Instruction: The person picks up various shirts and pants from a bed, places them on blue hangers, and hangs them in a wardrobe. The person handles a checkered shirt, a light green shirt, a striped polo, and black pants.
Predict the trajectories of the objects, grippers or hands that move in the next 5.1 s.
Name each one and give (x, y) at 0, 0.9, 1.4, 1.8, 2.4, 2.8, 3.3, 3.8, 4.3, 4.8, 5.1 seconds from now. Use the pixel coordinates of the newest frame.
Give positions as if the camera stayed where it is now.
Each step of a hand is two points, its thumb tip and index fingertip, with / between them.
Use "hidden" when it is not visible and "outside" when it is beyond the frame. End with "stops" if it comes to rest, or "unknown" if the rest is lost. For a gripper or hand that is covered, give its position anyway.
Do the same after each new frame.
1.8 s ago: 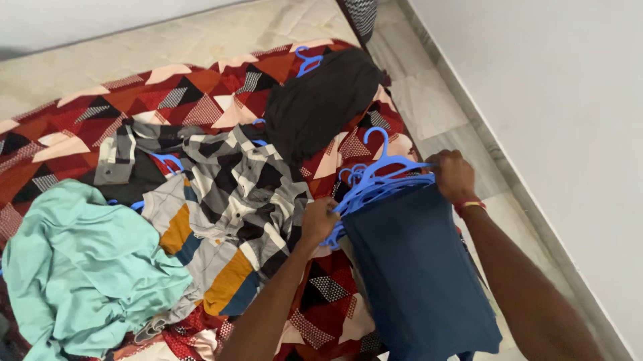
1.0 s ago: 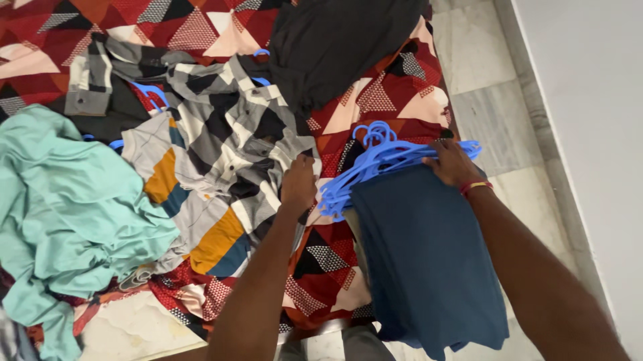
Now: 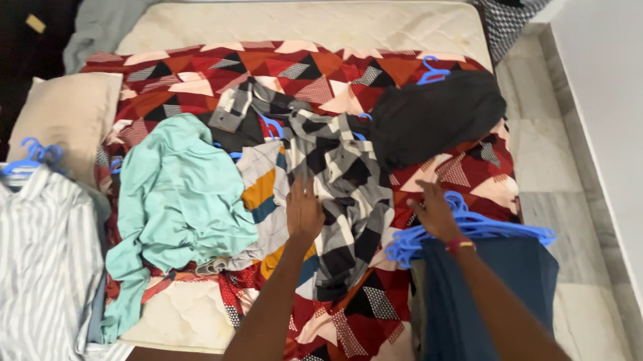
checkered shirt on blue hanger: (340, 196) (340, 196) (337, 184) (315, 179) (264, 252) outside hidden hidden hidden outside outside
left hand: (317, 204)/(310, 178) (260, 277)/(248, 255) (245, 260)/(239, 240) (228, 253)/(220, 234) (164, 168)/(114, 111) (73, 208)/(107, 199) unknown
right hand: (410, 201)/(418, 181) (369, 172)/(384, 165) (374, 152)/(381, 156) (347, 163)/(360, 159) (412, 188)/(416, 174) (433, 169)/(436, 152) (221, 253)/(235, 162) outside outside outside outside

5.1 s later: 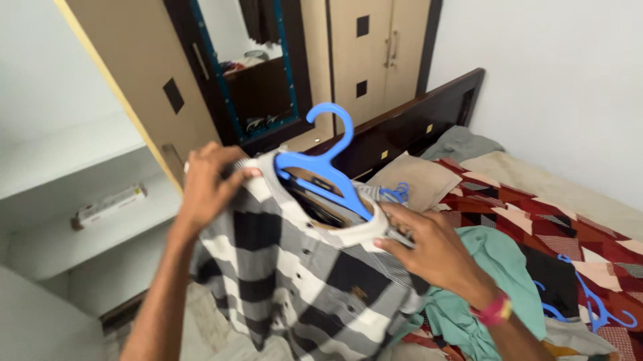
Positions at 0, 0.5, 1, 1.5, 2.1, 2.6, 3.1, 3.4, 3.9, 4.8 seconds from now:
checkered shirt on blue hanger: (296, 276) (281, 219) (292, 158) (345, 152) (368, 180) (374, 180) (385, 196) stops
left hand: (260, 174)/(246, 163) (230, 141)/(212, 124) (269, 133)/(261, 126) (346, 159)/(341, 159) (369, 185)/(369, 181) (368, 197)/(370, 187) (389, 213)/(390, 200) (417, 233)/(417, 228) (446, 293)/(432, 286) (441, 289)/(443, 294)
right hand: (378, 247)/(376, 204) (319, 224)/(313, 187) (326, 185)/(325, 163) (391, 196)/(392, 180) (418, 214)/(420, 205) (425, 223)/(420, 207) (448, 269)/(444, 253) (449, 300)/(453, 286) outside (476, 305)/(477, 297)

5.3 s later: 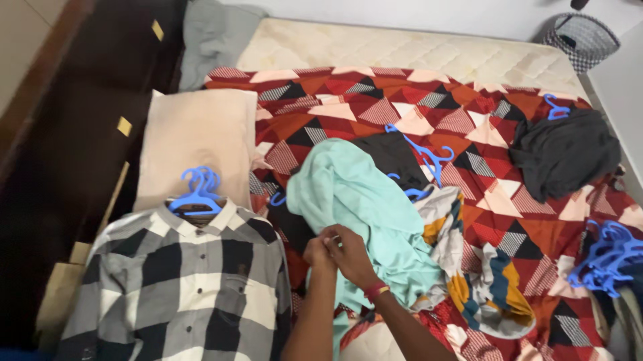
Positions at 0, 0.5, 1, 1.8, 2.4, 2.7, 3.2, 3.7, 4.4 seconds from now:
light green shirt on blue hanger: (362, 221) (377, 247) (381, 233) outside outside outside outside outside hidden
left hand: (321, 230)/(320, 231) (371, 233)/(370, 226) (394, 236)/(391, 223) outside outside outside outside outside unknown
right hand: (327, 242)/(326, 235) (368, 216)/(385, 188) (404, 213)/(412, 206) outside outside outside outside outside (236, 97)/(267, 69)

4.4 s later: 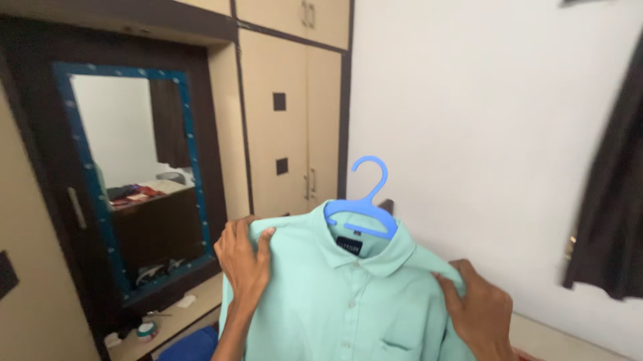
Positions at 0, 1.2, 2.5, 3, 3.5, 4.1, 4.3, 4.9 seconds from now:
light green shirt on blue hanger: (352, 306) outside outside outside outside stops
left hand: (273, 225)/(254, 219) (131, 260)/(115, 243) (267, 343)/(267, 325) outside/(285, 339) outside/(331, 359) outside outside outside
right hand: (438, 272)/(449, 268) outside/(231, 338) outside outside outside outside outside outside

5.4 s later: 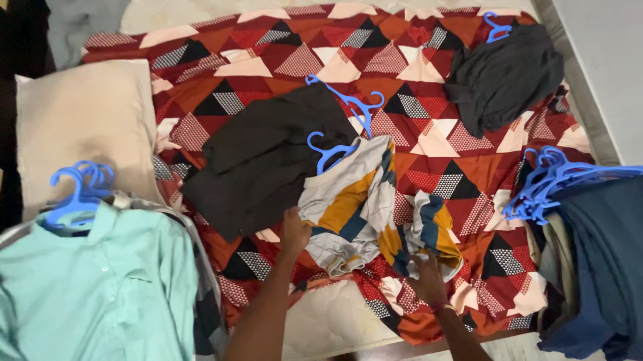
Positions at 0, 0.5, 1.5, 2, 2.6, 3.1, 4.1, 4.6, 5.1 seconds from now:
striped polo on blue hanger: (367, 211) (369, 216) (391, 224) (404, 223) (575, 349) (521, 340) outside (639, 291) outside
left hand: (306, 224)/(298, 208) (319, 218)/(297, 203) (354, 219)/(349, 214) (443, 306)/(422, 260) unknown
right hand: (407, 279)/(410, 253) (427, 246)/(429, 250) (401, 226)/(401, 223) (403, 202)/(418, 180) unknown

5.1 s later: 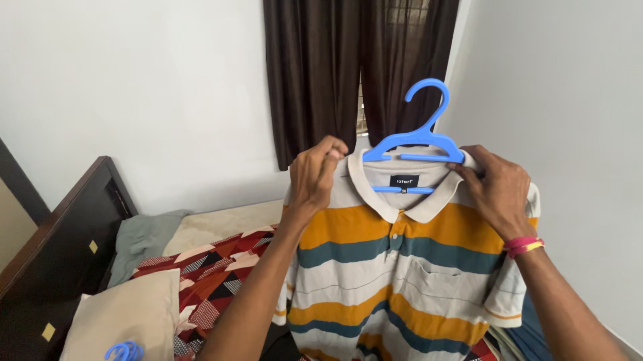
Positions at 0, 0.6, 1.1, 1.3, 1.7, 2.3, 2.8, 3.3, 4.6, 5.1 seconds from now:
striped polo on blue hanger: (397, 266) (399, 259) (405, 247) (413, 244) (424, 247) (465, 266) (536, 301) (619, 334) outside hidden
left hand: (339, 155)/(345, 150) (367, 185)/(357, 170) (366, 195)/(353, 186) (373, 194)/(358, 184) (383, 194)/(366, 186) (430, 181)/(414, 175) (504, 191)/(485, 181) (570, 218)/(539, 203) outside unknown
right hand: (451, 165)/(461, 154) (456, 176)/(466, 146) (470, 188)/(478, 175) (481, 190)/(486, 176) (496, 192)/(505, 179) (569, 195)/(582, 187) outside outside (176, 322)/(196, 288) outside

